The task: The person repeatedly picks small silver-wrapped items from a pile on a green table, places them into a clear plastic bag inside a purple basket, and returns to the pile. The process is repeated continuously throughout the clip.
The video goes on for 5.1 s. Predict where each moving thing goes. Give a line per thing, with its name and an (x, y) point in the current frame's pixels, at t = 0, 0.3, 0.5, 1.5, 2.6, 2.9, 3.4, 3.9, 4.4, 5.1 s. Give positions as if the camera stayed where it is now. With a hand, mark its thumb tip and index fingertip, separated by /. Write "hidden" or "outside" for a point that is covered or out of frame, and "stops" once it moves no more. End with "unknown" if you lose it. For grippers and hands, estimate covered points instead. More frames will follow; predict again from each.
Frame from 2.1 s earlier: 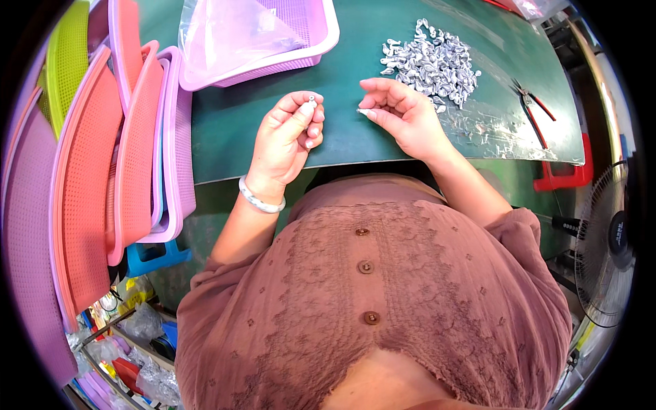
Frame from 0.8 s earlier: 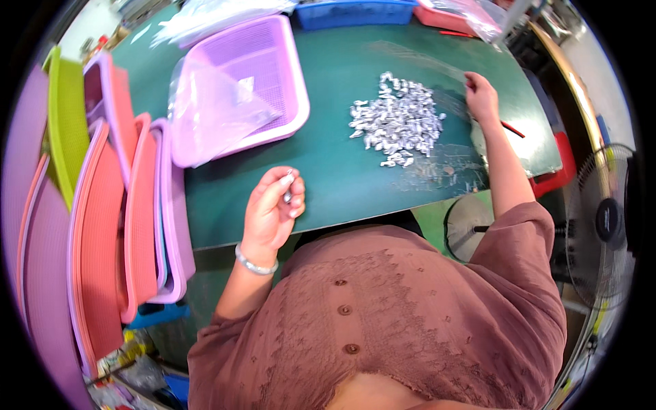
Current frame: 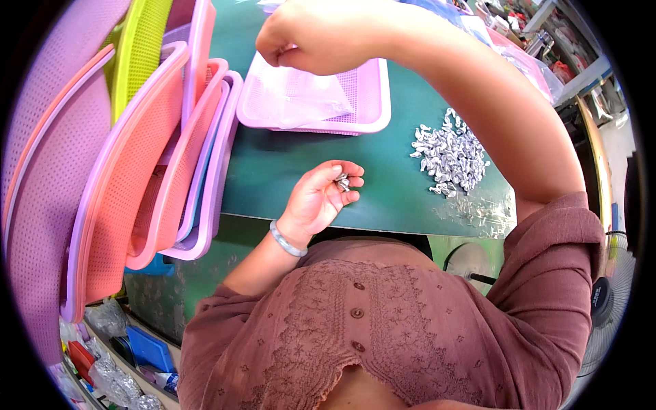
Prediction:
clear plastic bag: (299, 94) (312, 85) (335, 69) (371, 72) (349, 80) (346, 69) (353, 70) (366, 78) (350, 81) (340, 90)
small bunch of silver pieces: (342, 182) (341, 188) (343, 188) (296, 112) hidden hidden hidden (358, 83) (346, 91) (339, 91)
handful of silver pieces: hidden hidden hidden (310, 79) (331, 87) (418, 75) (431, 109) hidden hidden (399, 129)
left hand: (337, 169)/(353, 167) (339, 177)/(351, 167) (342, 176)/(354, 168) (281, 80)/(300, 102) (273, 54)/(280, 56) (261, 62)/(266, 67) (270, 67)/(270, 79) (346, 51)/(374, 56) (337, 81)/(350, 71) (331, 86)/(343, 78)
right hand: (296, 53)/(285, 57) (328, 85)/(328, 86) (344, 84)/(343, 85) (332, 55)/(319, 59) (316, 75)/(313, 72) (406, 51)/(393, 48) (414, 81)/(407, 85) (373, 83)/(379, 91) (377, 96)/(381, 102) (375, 105)/(378, 113)

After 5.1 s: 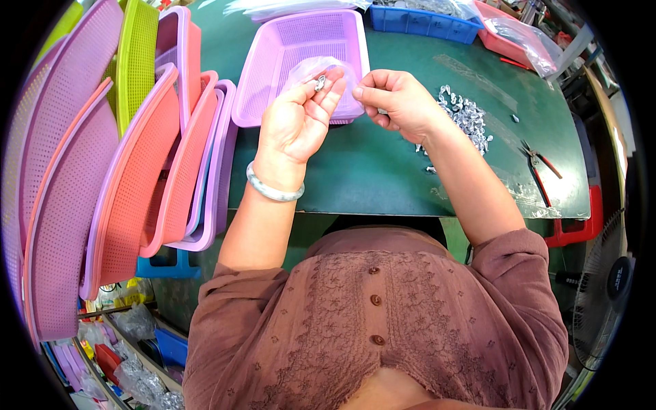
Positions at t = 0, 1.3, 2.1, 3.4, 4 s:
small bunch of silver pieces: (320, 83) hidden (385, 164) (383, 168) (378, 163)
handful of silver pieces: (382, 111) (419, 159) (424, 162) (419, 163) (431, 158)
left hand: (310, 79)/(323, 70) (377, 135)/(386, 131) (386, 145)/(393, 150) (383, 149)/(392, 155) (375, 151)/(391, 147)
right hand: (353, 91)/(360, 98) (392, 153)/(390, 138) (398, 155)/(398, 148) (394, 158)/(389, 150) (406, 152)/(402, 144)

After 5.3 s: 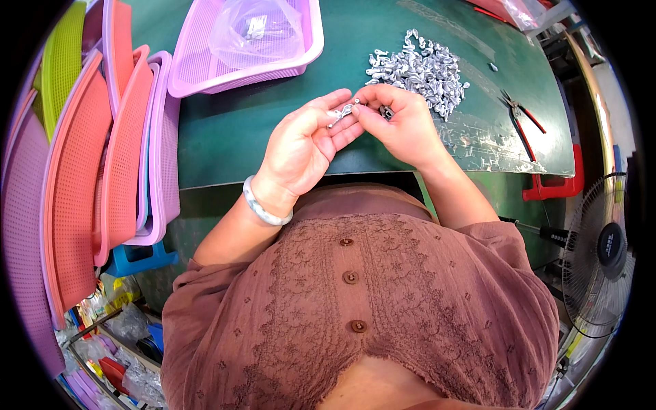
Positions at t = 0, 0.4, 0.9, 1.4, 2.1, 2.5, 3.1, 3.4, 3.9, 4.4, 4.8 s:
small bunch of silver pieces: (339, 114) (341, 114) (333, 118) (316, 116) (314, 116) (323, 112) (322, 116) (321, 117) (318, 120) (322, 123) (320, 125)
left hand: (332, 112)/(349, 94) (341, 122)/(346, 91) (339, 117)/(341, 104) (327, 114)/(333, 113) (327, 114)/(326, 110) (333, 115)/(338, 107) (334, 117)/(334, 115) (334, 118)/(336, 112) (337, 121)/(337, 112) (344, 124)/(342, 111) (341, 129)/(339, 113)
right hand: (358, 109)/(357, 102) (361, 112)/(358, 105) (357, 118)/(356, 110) (355, 114)/(359, 101) (356, 113)/(358, 102) (351, 115)/(356, 107) (350, 115)/(357, 107) (351, 118)/(356, 110) (352, 119)/(353, 110) stops

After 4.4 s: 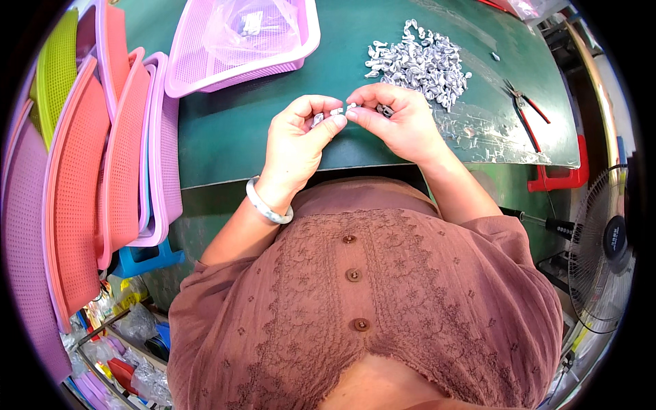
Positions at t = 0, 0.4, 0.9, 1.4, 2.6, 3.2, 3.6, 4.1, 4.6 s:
small bunch of silver pieces: (322, 117) (320, 120) (330, 122) (332, 125) (335, 122) (337, 123) (337, 123) (336, 122) (320, 117)
handful of silver pieces: (384, 110) (385, 110) (378, 109) (375, 108) (386, 109) (383, 111) (383, 112) (384, 111) (367, 109)
left hand: (345, 117)/(342, 104) (342, 122)/(340, 107) (327, 109)/(346, 108) (323, 102)/(344, 110) (334, 112)/(340, 118) (334, 113)/(343, 118) (334, 113)/(342, 120) (333, 112)/(340, 120) (309, 101)/(320, 98)
right hand: (353, 114)/(352, 104) (353, 116)/(352, 105) (348, 112)/(349, 107) (344, 113)/(345, 107) (356, 111)/(353, 112) (352, 111)/(349, 114) (353, 111)/(348, 117) (353, 110)/(349, 116) (372, 75)/(347, 90)

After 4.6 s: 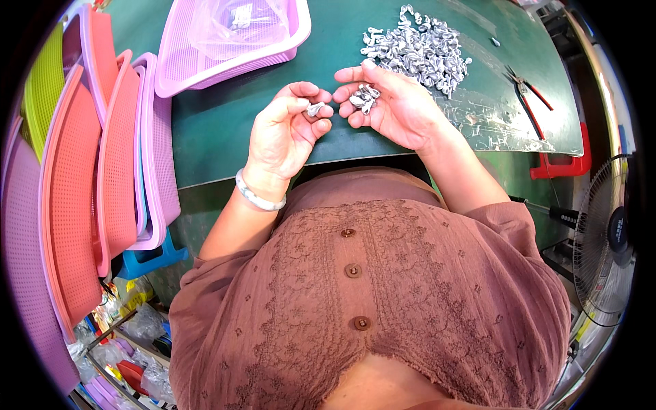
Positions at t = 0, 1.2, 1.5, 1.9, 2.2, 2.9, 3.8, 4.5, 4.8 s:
small bunch of silver pieces: (315, 109) hidden hidden hidden hidden (302, 114) hidden (320, 121) (321, 117)
handful of silver pieces: (364, 97) (359, 104) (358, 107) (356, 111) (355, 111) (360, 107) (357, 109) (356, 97) (353, 99)
left hand: (302, 92)/(314, 89) (341, 107)/(345, 97) (336, 119)/(340, 101) (334, 113)/(336, 103) (335, 108)/(336, 103) (303, 96)/(313, 90) (342, 121)/(341, 114) (324, 101)/(321, 99) (354, 113)/(352, 98)
right hand: (367, 63)/(342, 79) (361, 68)/(335, 88) (368, 64)/(333, 86) (365, 67)/(332, 87) (365, 67)/(332, 90) (365, 64)/(334, 91) (360, 70)/(330, 91) (366, 61)/(337, 78) (356, 66)/(333, 84)

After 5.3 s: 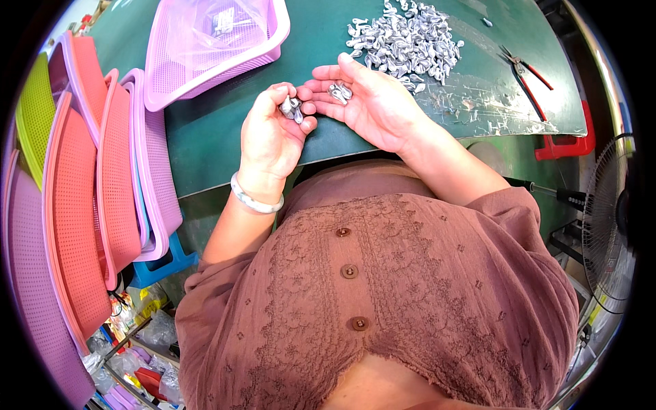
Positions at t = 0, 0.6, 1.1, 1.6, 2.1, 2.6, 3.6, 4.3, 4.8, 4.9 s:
small bunch of silver pieces: (291, 109) (293, 111) (290, 112) (288, 112) (278, 107) (294, 115) (305, 125) (292, 118) stops
handful of silver pieces: (340, 92) (336, 98) (332, 100) (329, 100) (336, 99) (338, 105) (335, 101) (337, 96) stops
left hand: (282, 86)/(292, 86) (323, 104)/(323, 91) (317, 101)/(319, 91) (284, 91)/(290, 88) (304, 98)/(303, 89) (323, 101)/(324, 91) (328, 114)/(329, 99) (321, 107)/(323, 101) stops
right hand: (344, 56)/(319, 77) (345, 57)/(314, 77) (342, 59)/(313, 77) (334, 79)/(317, 77) (337, 88)/(317, 74) (338, 87)/(317, 79) (341, 95)/(322, 59) (342, 96)/(321, 61) (339, 96)/(321, 57) (339, 102)/(325, 52)

